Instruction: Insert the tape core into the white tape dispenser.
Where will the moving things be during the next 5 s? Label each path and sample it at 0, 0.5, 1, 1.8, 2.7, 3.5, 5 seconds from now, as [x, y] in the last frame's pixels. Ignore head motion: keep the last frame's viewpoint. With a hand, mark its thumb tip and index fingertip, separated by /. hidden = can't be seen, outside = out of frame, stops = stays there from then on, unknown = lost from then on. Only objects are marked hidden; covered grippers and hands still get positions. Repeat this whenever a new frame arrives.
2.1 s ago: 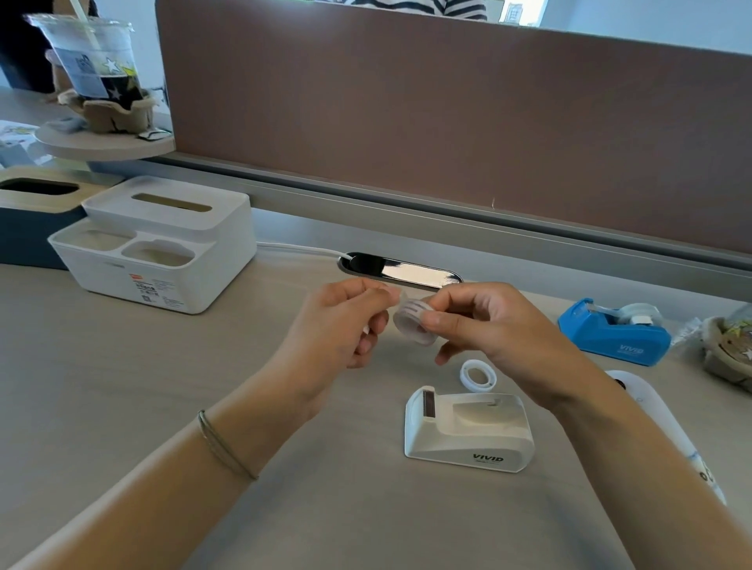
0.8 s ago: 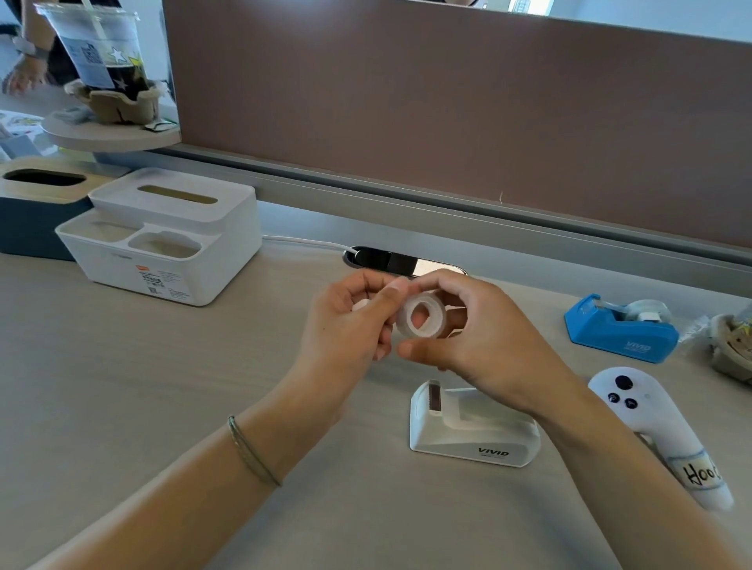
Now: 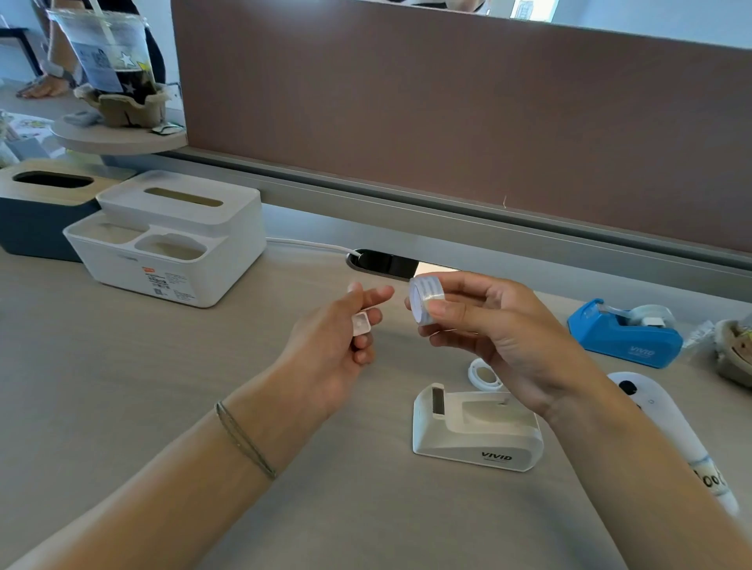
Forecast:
clear tape roll: [427, 299] [436, 295] [440, 295] [432, 293] [446, 294] [500, 340] [504, 407]
small white tape core: [361, 323] [404, 286] [424, 291] [434, 291] [448, 301] [501, 351] hidden
left hand: [359, 286]/[393, 296] [409, 288]/[401, 272] [413, 296]/[425, 263] [428, 302]/[425, 263] [395, 256]/[416, 315] [467, 324]/[466, 369] [446, 373]/[432, 403]
right hand: [433, 307]/[416, 286] [446, 300]/[423, 287] [447, 298]/[419, 285] [431, 292]/[408, 296] [438, 312]/[440, 283] [490, 359]/[491, 328] [510, 401]/[507, 388]

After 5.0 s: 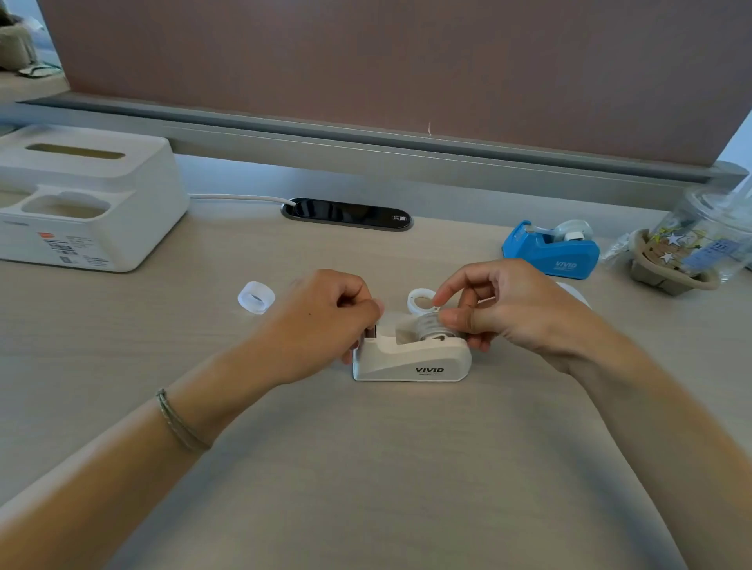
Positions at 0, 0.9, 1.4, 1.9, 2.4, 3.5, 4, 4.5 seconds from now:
left hand: [376, 301]/[365, 330] [369, 286]/[379, 301] [417, 301]/[404, 334] [397, 302]/[410, 328] [358, 292]/[371, 321] [342, 320]/[346, 328] [329, 335]/[351, 355] [384, 383]/[377, 323]
right hand: [440, 320]/[437, 308] [440, 322]/[445, 317] [434, 320]/[441, 318] [435, 303]/[437, 306] [418, 301]/[414, 311] [415, 300]/[410, 316] [415, 301]/[411, 319] [433, 377]/[423, 319]

